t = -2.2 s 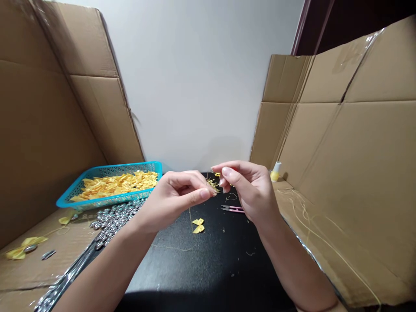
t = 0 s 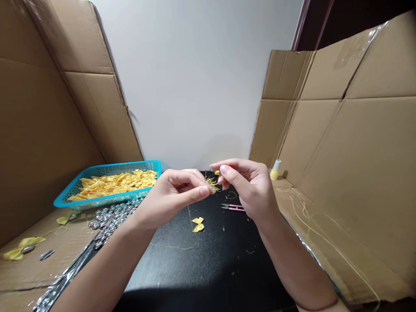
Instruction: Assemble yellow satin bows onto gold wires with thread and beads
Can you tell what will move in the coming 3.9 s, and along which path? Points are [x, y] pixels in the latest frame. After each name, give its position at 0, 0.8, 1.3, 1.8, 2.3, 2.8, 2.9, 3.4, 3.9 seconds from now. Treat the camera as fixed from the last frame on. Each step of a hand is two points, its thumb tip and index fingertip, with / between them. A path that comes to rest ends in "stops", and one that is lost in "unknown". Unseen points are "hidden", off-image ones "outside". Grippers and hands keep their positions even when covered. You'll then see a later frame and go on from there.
yellow thread: [191, 224] [191, 226] [190, 226] [190, 226] [189, 226] [190, 226] [190, 226] [191, 227] [182, 225]
left hand: [212, 190]/[209, 198] [215, 188]/[208, 197] [213, 187]/[210, 194] [212, 187]/[208, 195] [210, 186]/[205, 195] [212, 191]/[207, 199] [212, 193]/[207, 200] [212, 191]/[208, 199] [195, 168]/[192, 179]
right hand: [220, 167]/[210, 170] [209, 171]/[201, 165] [209, 171]/[210, 168] [208, 172]/[210, 168] [208, 170]/[210, 168] [208, 174]/[204, 173] [207, 175]/[203, 173] [209, 173]/[206, 171] [211, 170]/[210, 168]

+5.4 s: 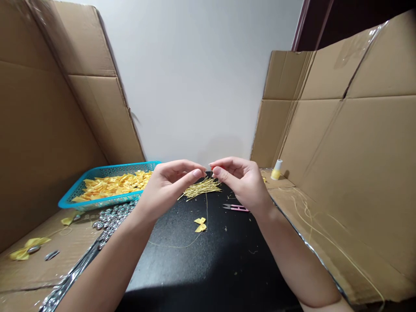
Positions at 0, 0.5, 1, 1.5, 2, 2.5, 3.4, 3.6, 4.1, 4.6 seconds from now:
yellow thread: [207, 222] [209, 222] [209, 222] [211, 222] [209, 222] [206, 222] [209, 246] stops
sewing needle: [207, 166] [206, 171] [209, 170] [209, 173] [206, 170] [202, 167] hidden hidden [203, 237] [203, 232]
left hand: [205, 173]/[207, 175] [208, 176]/[207, 181] [211, 179]/[206, 177] [211, 177]/[207, 182] [204, 175]/[200, 188] [201, 172]/[197, 184] [203, 196]/[200, 202] [199, 224]/[195, 231] [202, 236]/[198, 243] [202, 230]/[198, 237]
right hand: [211, 170]/[209, 168] [207, 176]/[204, 170] [212, 170]/[210, 167] [213, 169]/[211, 169] [213, 169]/[212, 170] [215, 168]/[214, 170] [231, 168]/[229, 167] [224, 216]/[221, 217] [220, 242]/[216, 248] [215, 235]/[213, 239]

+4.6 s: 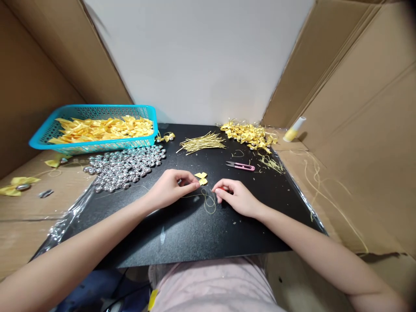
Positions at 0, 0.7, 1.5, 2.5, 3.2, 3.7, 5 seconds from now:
yellow thread: [209, 201] [211, 198] [217, 200] [241, 195] [240, 197] [240, 197] [224, 200]
left hand: [201, 185]/[197, 190] [198, 177]/[195, 180] [235, 183]/[236, 186] [246, 161]/[247, 167] [248, 161]/[245, 166] [243, 159]/[243, 165] [233, 149]/[225, 156]
right hand: [215, 190]/[212, 194] [227, 180]/[222, 182] [238, 171]/[232, 172] [252, 149]/[246, 145] [251, 150]/[243, 145] [250, 149]/[242, 146] [234, 143]/[226, 141]

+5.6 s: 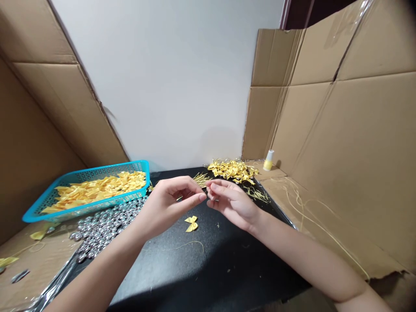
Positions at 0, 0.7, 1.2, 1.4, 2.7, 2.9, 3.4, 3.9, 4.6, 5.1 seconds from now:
right hand: [211, 185]/[208, 184] [217, 185]/[217, 189] [218, 187]/[218, 191] [217, 187]/[217, 191] [215, 191]/[215, 193] stops

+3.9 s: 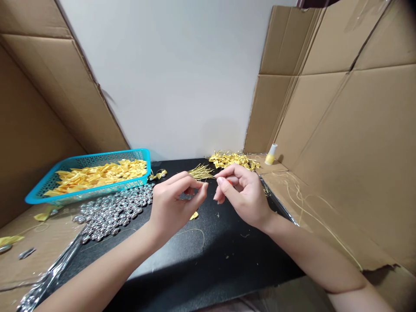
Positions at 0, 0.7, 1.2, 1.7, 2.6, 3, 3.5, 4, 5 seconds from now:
left hand: [205, 185]/[202, 193] [204, 184]/[201, 194] [206, 184]/[201, 194] [205, 184]/[201, 194] [205, 184]/[200, 194] [205, 184]/[199, 195] [204, 184]/[199, 195] [205, 185]/[200, 196] [214, 194]/[200, 207]

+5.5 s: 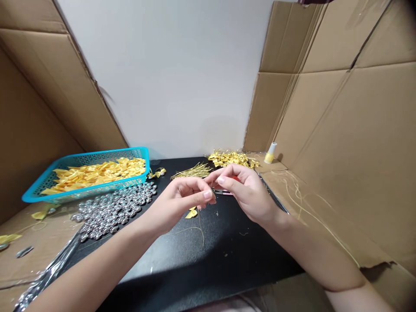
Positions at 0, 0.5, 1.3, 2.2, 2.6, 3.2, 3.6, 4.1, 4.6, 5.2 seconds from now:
left hand: [216, 194]/[209, 204] [218, 195]/[209, 204] [218, 192]/[212, 201] [218, 192]/[210, 202] [217, 192]/[210, 202] [211, 188]/[202, 199] [214, 191]/[209, 198] [204, 182]/[207, 178] [207, 184]/[199, 170] [209, 186]/[203, 175]
right hand: [217, 178]/[221, 186] [216, 178]/[224, 187] [216, 177]/[221, 183] [215, 177]/[220, 184] [213, 178]/[214, 183] [215, 173]/[208, 174] [215, 176]/[212, 177] [219, 172]/[218, 173] [220, 175]/[220, 177] [216, 181]/[215, 182]

